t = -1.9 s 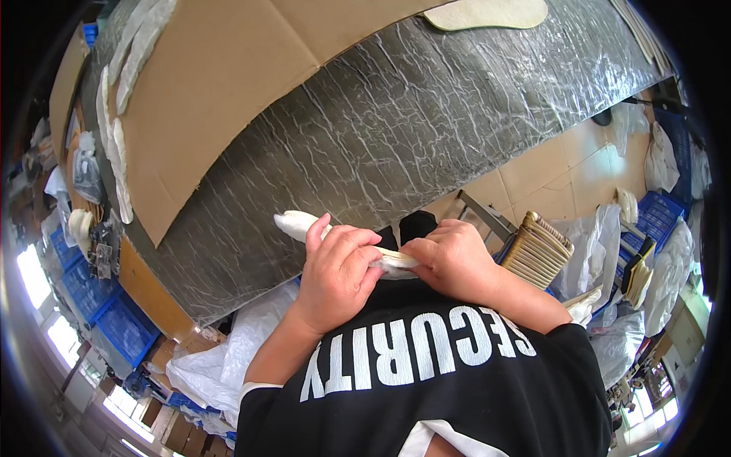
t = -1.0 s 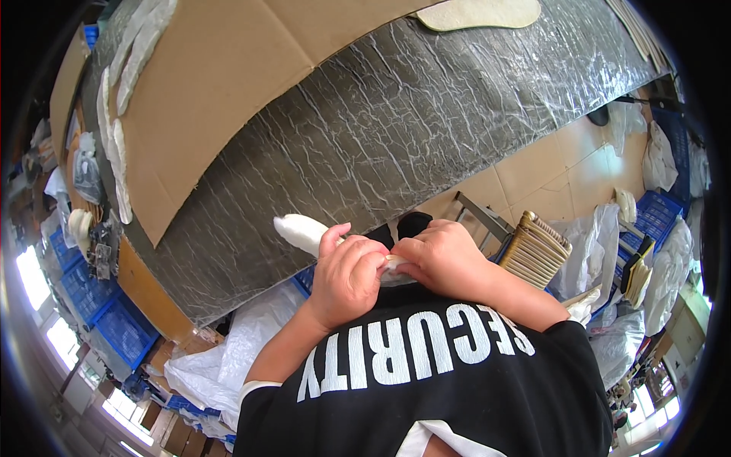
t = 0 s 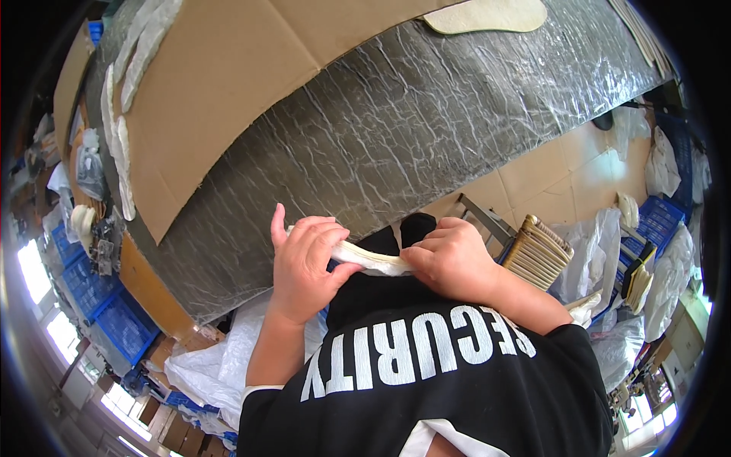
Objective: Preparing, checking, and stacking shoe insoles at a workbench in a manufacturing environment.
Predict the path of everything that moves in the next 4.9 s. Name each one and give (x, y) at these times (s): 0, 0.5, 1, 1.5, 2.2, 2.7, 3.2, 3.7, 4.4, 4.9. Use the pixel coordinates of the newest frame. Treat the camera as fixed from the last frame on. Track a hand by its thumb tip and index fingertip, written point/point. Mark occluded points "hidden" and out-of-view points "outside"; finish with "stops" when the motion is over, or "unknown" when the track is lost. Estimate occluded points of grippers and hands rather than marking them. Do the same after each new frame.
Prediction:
white fleece-lined insole: (375, 259) (379, 265) (384, 248) (377, 241) (327, 244) (308, 258) (313, 260) (314, 260) (324, 260) (323, 264)
left hand: (358, 262)/(347, 244) (352, 262)/(357, 251) (347, 263)/(303, 200) (347, 263)/(324, 229) (323, 261)/(309, 259) (287, 269)/(274, 265) (292, 264)/(284, 262) (296, 266)/(282, 261) (316, 262)/(296, 263) (323, 283)/(288, 276)
right hand: (416, 271)/(410, 258) (414, 271)/(414, 259) (410, 250)/(411, 243) (415, 230)/(404, 220) (365, 241)/(339, 227) (347, 250)/(313, 240) (336, 257)/(323, 236) (338, 254)/(317, 237) (341, 265)/(323, 250) (358, 252)/(325, 247)

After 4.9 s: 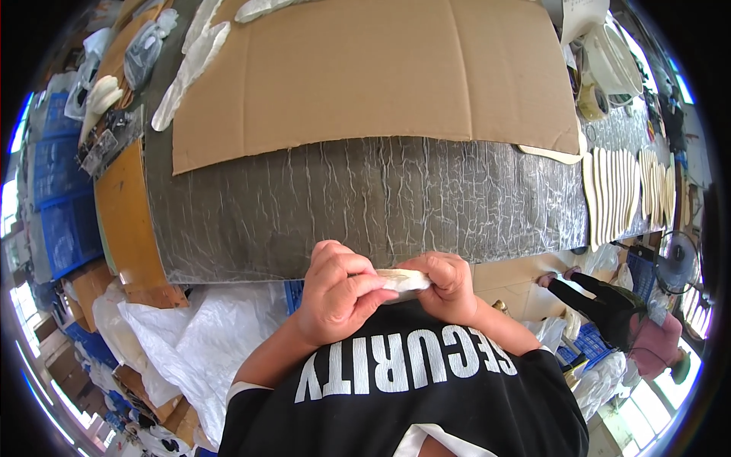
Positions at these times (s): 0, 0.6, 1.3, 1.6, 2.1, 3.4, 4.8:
white fleece-lined insole: (395, 282) (414, 276) (412, 293) (405, 286) (409, 275) (443, 268) (475, 278)
left hand: (392, 297)/(380, 281) (402, 296)/(408, 289) (409, 292)/(407, 282) (412, 300)/(402, 260) (407, 285)/(423, 278) (424, 244)/(435, 244) (471, 243)/(486, 240)
right hand: (412, 283)/(398, 269) (417, 274)/(415, 269) (411, 291)/(407, 286) (429, 282)/(423, 270) (438, 289)/(441, 253) (435, 285)/(433, 255) (465, 252)/(452, 242)

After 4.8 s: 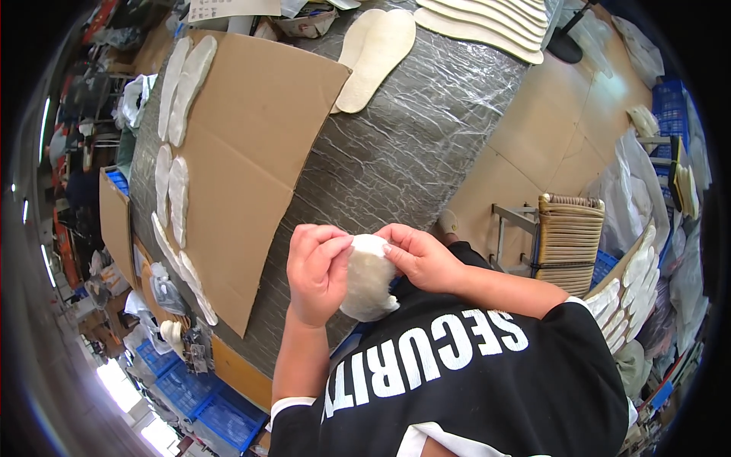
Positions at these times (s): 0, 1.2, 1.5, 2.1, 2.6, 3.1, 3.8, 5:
white fleece-lined insole: (368, 278) (383, 270) (375, 240) (345, 247) (286, 347) (243, 374) (250, 374) (250, 374)
white fleece insole liner: (198, 288) (198, 288) (198, 288) (198, 288) (198, 288) (198, 288) (195, 277) (313, 307)
left hand: (355, 251)/(352, 243) (384, 235)/(370, 209) (353, 244)/(348, 220) (368, 267)/(327, 245) (301, 357)/(293, 353) (260, 380)/(253, 380) (219, 292)/(213, 293) (349, 327)/(346, 325)
right hand: (379, 248)/(367, 250) (387, 241)/(385, 238) (357, 206)/(354, 203) (383, 261)/(346, 221) (397, 199)/(378, 173) (406, 192)/(391, 171) (366, 233)/(349, 224) (306, 269)/(311, 262)

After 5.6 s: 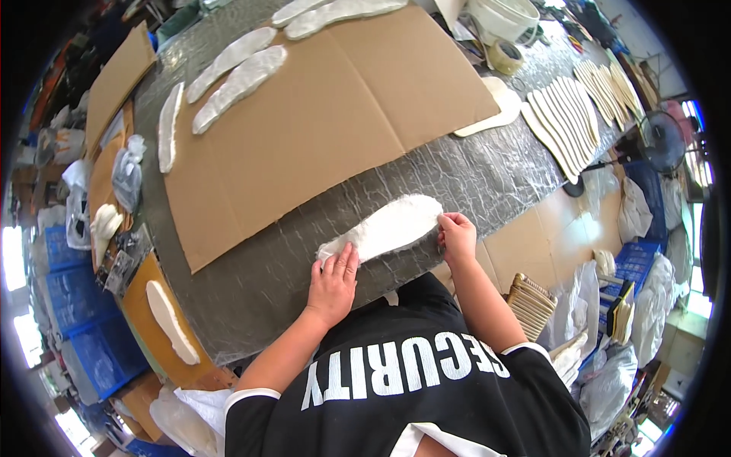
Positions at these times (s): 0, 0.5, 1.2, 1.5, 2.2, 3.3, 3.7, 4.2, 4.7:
white fleece insole liner: (383, 231) (389, 234) (407, 234) (407, 234) (407, 234) (407, 234) (407, 234) (404, 147) (374, 236)
cream foam insole: (493, 118) (493, 118) (493, 118) (490, 119) (514, 145) (499, 213) (397, 253) (320, 282) (285, 275)
cream foam insole: (495, 91) (495, 91) (495, 91) (495, 91) (490, 109) (471, 128) stops
left hand: (347, 281)/(349, 253) (333, 277)/(340, 268) (452, 184)/(450, 165) (459, 153)/(443, 120) (477, 147)/(454, 143) (422, 222)/(416, 207) (349, 297)/(352, 255) (310, 328)/(306, 296) (289, 331)/(281, 289)
right hand: (437, 216)/(438, 217) (446, 225)/(446, 224) (490, 192)/(489, 187) (499, 192)/(498, 187) (503, 158)/(498, 160) (479, 246)/(479, 231) (418, 222)/(419, 217) (412, 139)/(416, 129) (416, 281)/(411, 277)

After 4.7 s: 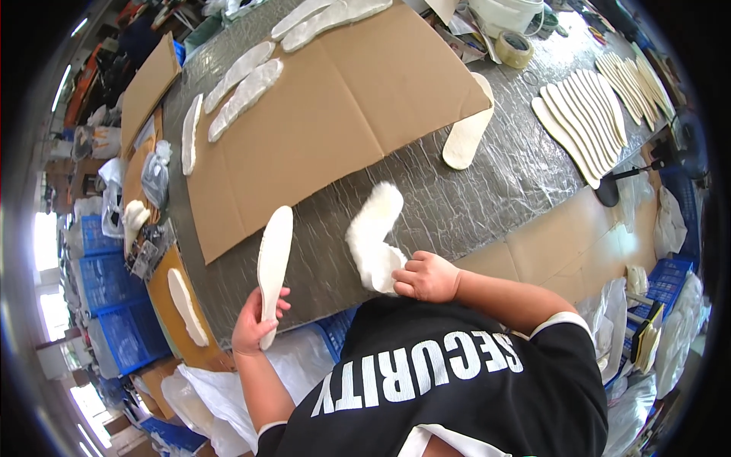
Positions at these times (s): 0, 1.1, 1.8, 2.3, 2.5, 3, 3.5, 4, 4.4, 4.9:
white fleece insole liner: (371, 240) (423, 237) (401, 250) (406, 258) (405, 259) (427, 231) (439, 246) (445, 247) (449, 245) (444, 249)
cream foam insole: (272, 272) (297, 231) (297, 231) (297, 231) (297, 234) (407, 259) (400, 249) (424, 244) (426, 242) (377, 226)
left hand: (275, 324)/(275, 285) (384, 202)/(394, 191) (340, 295)/(347, 282) (304, 274)/(292, 262) (298, 251)/(271, 235) (372, 304)/(368, 257) (376, 282)/(386, 259) (398, 283)/(393, 261) (395, 286)/(389, 258) (347, 261)/(359, 243)
right hand: (408, 288)/(402, 284) (477, 244)/(477, 240) (460, 242)/(459, 234) (464, 240)/(458, 234) (466, 241)/(458, 235) (462, 248)/(453, 236) (481, 236)/(473, 225) (505, 227)/(503, 220) (494, 249)/(493, 251) (489, 245)/(487, 248)

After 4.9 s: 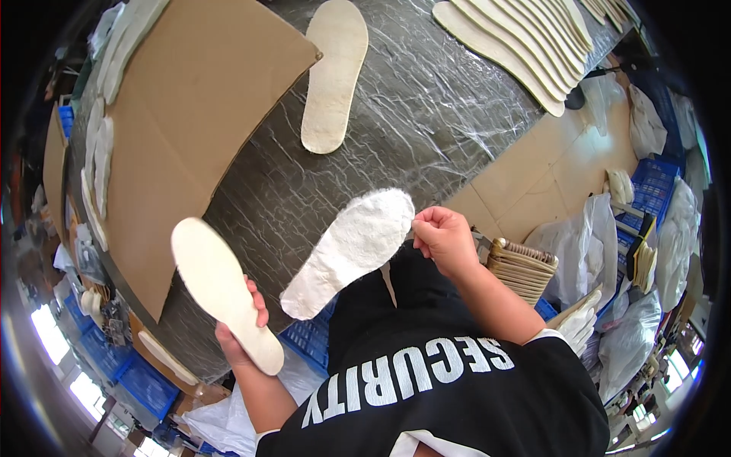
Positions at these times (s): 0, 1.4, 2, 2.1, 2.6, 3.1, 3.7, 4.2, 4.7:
white fleece insole liner: (348, 249) (398, 220) (410, 233) stops
cream foam insole: (226, 295) (365, 238) (371, 236) (371, 237) (369, 236) (371, 235) (374, 236) (376, 235) (380, 235)
left hand: (227, 324)/(248, 279) (339, 288)/(309, 236) (340, 290)/(310, 236) (339, 291)/(310, 236) (338, 291)/(309, 236) (337, 290)/(311, 233) (344, 288)/(314, 233) (347, 287)/(316, 231) (353, 287)/(318, 230)
right hand: (411, 224)/(410, 227) (402, 229)/(399, 224) (406, 231)/(402, 211) (407, 227)/(404, 205) (405, 231)/(389, 209) (406, 229)/(388, 208) (404, 236)/(389, 211) (386, 289)/(368, 266) (383, 287)/(364, 265)

